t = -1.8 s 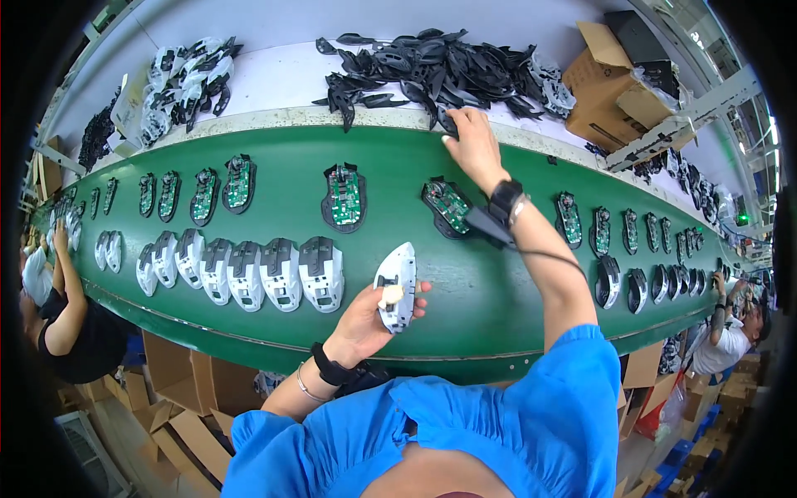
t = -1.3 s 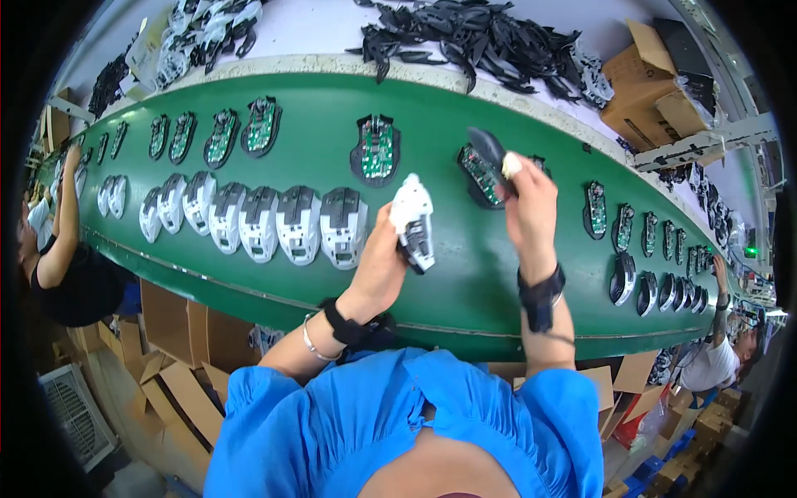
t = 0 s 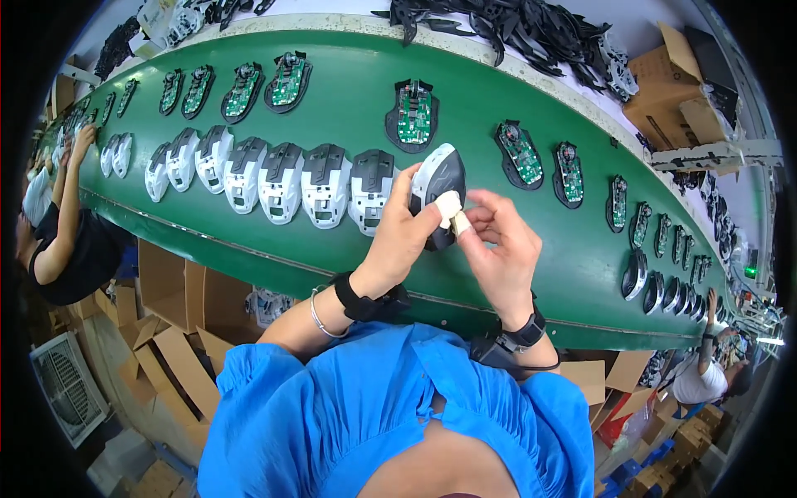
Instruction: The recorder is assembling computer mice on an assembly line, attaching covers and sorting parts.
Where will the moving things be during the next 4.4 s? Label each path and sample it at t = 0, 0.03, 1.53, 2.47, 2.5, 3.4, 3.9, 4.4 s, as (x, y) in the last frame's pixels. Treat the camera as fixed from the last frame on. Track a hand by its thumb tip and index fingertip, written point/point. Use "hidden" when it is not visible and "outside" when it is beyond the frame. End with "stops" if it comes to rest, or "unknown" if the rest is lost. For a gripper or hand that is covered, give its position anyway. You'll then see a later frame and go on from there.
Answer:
white and black mouse top shell: (435, 189) (437, 189) (450, 235) (615, 247) (617, 240) (610, 261) stops
white and black mouse top shell: (371, 190) (371, 190) (371, 190) (371, 190) (371, 190) (415, 225) (402, 153) (393, 144)
black plastic side cover: (447, 184) (449, 185) (440, 247) hidden hidden hidden hidden hidden
black plastic side cover: hidden hidden hidden hidden hidden (526, 63) (426, 149) (420, 151)
left hand: (434, 194)/(434, 163) (438, 199)/(434, 163) (442, 262)/(440, 197) (370, 222)/(363, 156) (369, 223)/(362, 158) (396, 248)/(414, 193) (377, 127)/(393, 122) (379, 134)/(379, 107)
right hand: (461, 223)/(472, 195) (461, 225)/(472, 198) (466, 237)/(453, 194) (598, 242)/(623, 244) (594, 226)/(619, 222) (524, 82)/(526, 77) (430, 179)/(438, 168) (412, 175)/(418, 165)

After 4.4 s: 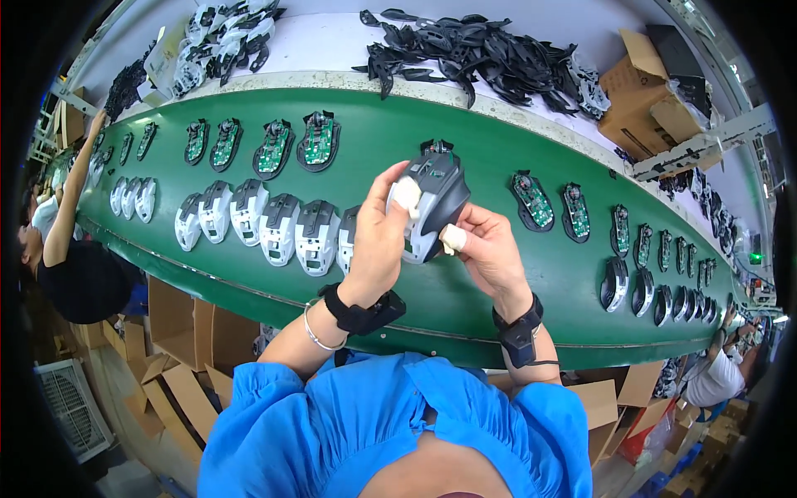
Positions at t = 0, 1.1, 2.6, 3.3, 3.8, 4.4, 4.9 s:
white and black mouse top shell: (427, 205) (445, 325) (397, 245) (419, 236) (434, 248) (421, 293) (403, 303)
black plastic side cover: hidden hidden (479, 223) (427, 234) (440, 257) (426, 305) hidden
left hand: (414, 197)/(409, 169) (419, 349)/(438, 292) (392, 236)/(416, 224) (396, 218)/(418, 207) (435, 268)/(439, 230) (411, 328)/(428, 266) (396, 334)/(406, 277)
right hand: (445, 232)/(448, 221) (437, 359)/(439, 285) (496, 224)/(496, 213) (435, 249)/(443, 236) (451, 276)/(468, 227) (451, 283)/(453, 248) (410, 338)/(421, 280)

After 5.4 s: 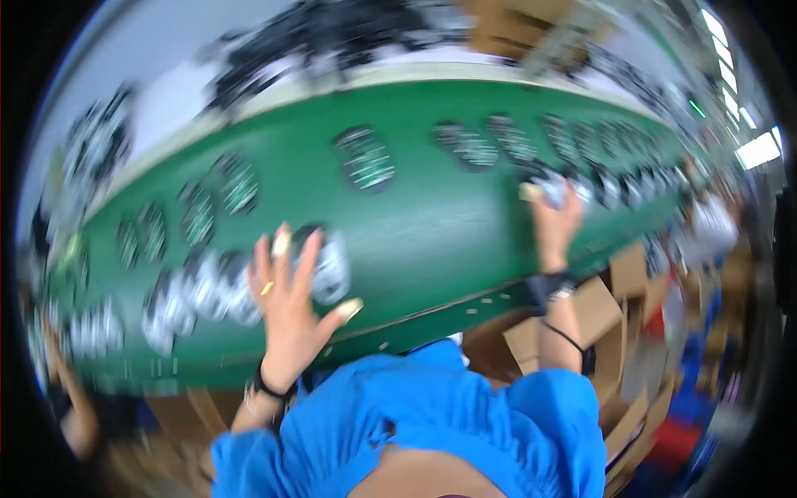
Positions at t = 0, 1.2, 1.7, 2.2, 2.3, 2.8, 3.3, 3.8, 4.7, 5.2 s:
white and black mouse top shell: (548, 189) (566, 192) stops
white and black mouse top shell: (324, 264) (324, 264) (247, 263) (276, 266) (287, 257) (295, 251) (305, 248) (316, 291) (334, 269) (324, 315)
black plastic side cover: hidden (346, 66) (353, 213) (378, 230) (353, 238) (296, 244) (315, 253) (331, 307) (354, 280) (342, 331)
left hand: (344, 308)/(310, 239) (203, 299)/(156, 272) (253, 284)/(207, 249) (260, 260)/(256, 238) (258, 249)/(266, 230) (266, 244)/(276, 221) (319, 290)/(288, 235) (332, 336)/(305, 265) (358, 326)/(315, 253) (335, 360)/(308, 290)
right hand: (522, 196)/(545, 183) (345, 67)/(360, 58) (370, 226)/(358, 208) (379, 248)/(379, 218) (357, 250)/(358, 219) (304, 266)/(308, 217) (315, 284)/(330, 259) (338, 345)/(348, 316) (359, 318)/(360, 288) (351, 347)/(334, 296)

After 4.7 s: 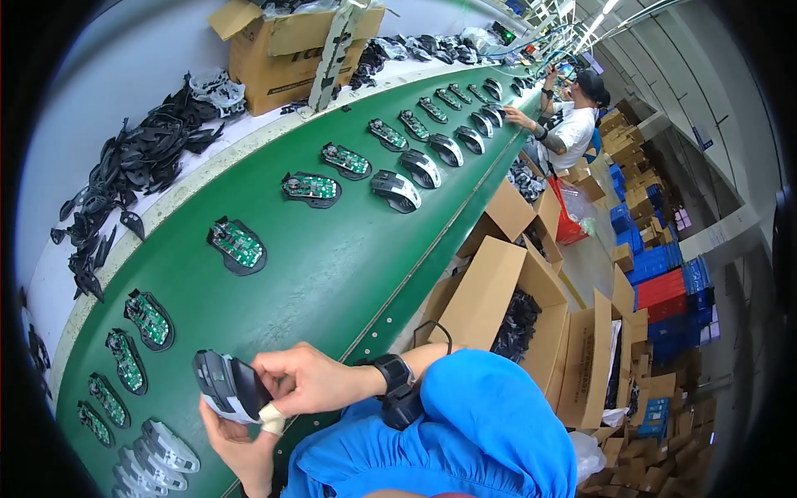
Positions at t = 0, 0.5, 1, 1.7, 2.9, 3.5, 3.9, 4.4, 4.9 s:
white and black mouse top shell: (230, 387) (248, 429) (263, 470) (228, 327) (190, 402) (203, 396) (198, 397) (199, 406) (211, 408)
black plastic side cover: (250, 387) (270, 431) hidden hidden hidden hidden hidden hidden hidden
black plastic side cover: hidden hidden hidden hidden (138, 219) (238, 314) (204, 387) (204, 398) (223, 415)
left hand: (280, 420)/(213, 381) (285, 456)/(228, 413) (297, 473)/(237, 428) (259, 374)/(210, 339) (173, 409)/(196, 372) (189, 395)/(203, 368) (171, 399)/(185, 369) (170, 409)/(185, 375) (236, 423)/(192, 383)
right hand: (270, 416)/(256, 392) (281, 442)/(244, 409) (302, 489)/(226, 447) (242, 292)/(222, 299) (147, 224)/(147, 213) (253, 301)/(241, 279) (215, 389)/(208, 369) (214, 403)/(211, 390) (227, 425)/(180, 365)

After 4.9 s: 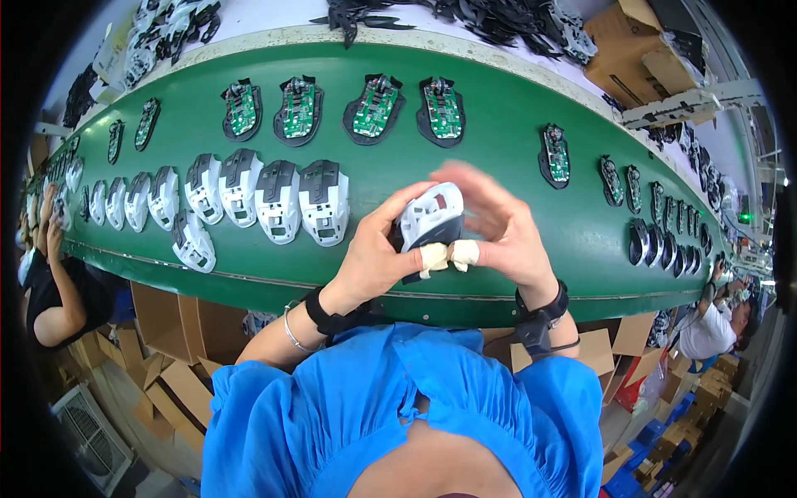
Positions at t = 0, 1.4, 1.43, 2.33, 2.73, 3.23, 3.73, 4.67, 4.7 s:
white and black mouse top shell: (430, 220) (461, 258) (463, 259) (594, 235) stops
white and black mouse top shell: (324, 202) (324, 202) (324, 202) (324, 202) (324, 202) (324, 202) (324, 202) (366, 214) (367, 219)
black plastic side cover: hidden hidden hidden hidden hidden hidden (462, 20) (445, 194) (448, 195)
left hand: (436, 253)/(426, 186) (439, 293)/(450, 240) (442, 288)/(454, 236) (341, 251)/(332, 182) (342, 260)/(342, 192) (338, 262)/(335, 191) (352, 235)/(323, 175) (354, 231)/(364, 190) (347, 226)/(370, 192)
right hand: (449, 249)/(459, 168) (460, 289)/(469, 241) (460, 286)/(471, 239) (594, 190)/(621, 165) (507, 1)/outside outside (475, 10)/(481, 8) (464, 202)/(470, 188) (465, 202)/(472, 190)

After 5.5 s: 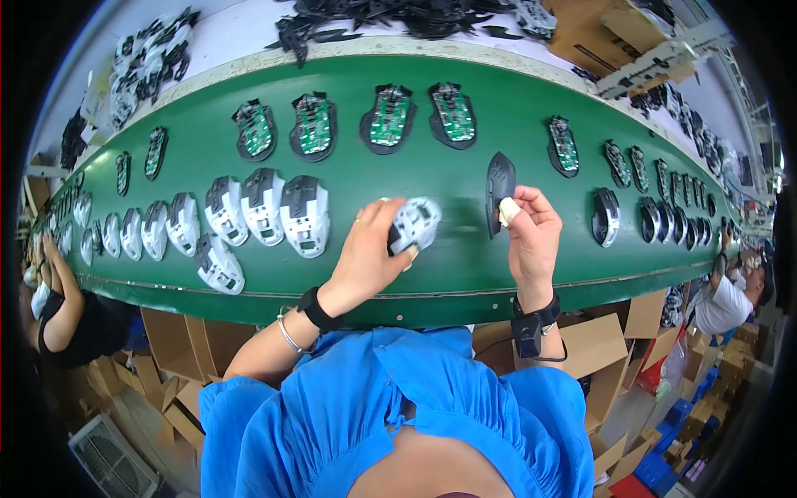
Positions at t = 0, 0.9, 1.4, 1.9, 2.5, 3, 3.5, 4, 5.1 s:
white and black mouse top shell: (413, 227) (358, 196) (364, 219) (389, 234) (348, 203) (360, 231) (334, 229) (327, 215) (307, 182)
black plastic side cover: (501, 190) (379, 201) (381, 233) (405, 244) hidden hidden hidden hidden hidden
black plastic side cover: hidden hidden hidden hidden hidden (413, 34) (424, 169) (400, 170) (345, 170)
left hand: (402, 248)/(407, 195) (377, 204)/(370, 171) (390, 247)/(381, 197) (391, 276)/(386, 227) (361, 198)/(393, 203) (370, 229)/(386, 219) (322, 192)/(366, 208) (301, 187)/(335, 181) (336, 230)/(318, 164)
right hand: (504, 205)/(511, 190) (384, 236)/(396, 199) (390, 220)/(377, 180) (404, 253)/(387, 207) (363, 240)/(351, 208) (426, 35)/(426, 27) (435, 179)/(438, 184) (402, 176)/(410, 168) (345, 188)/(350, 174)

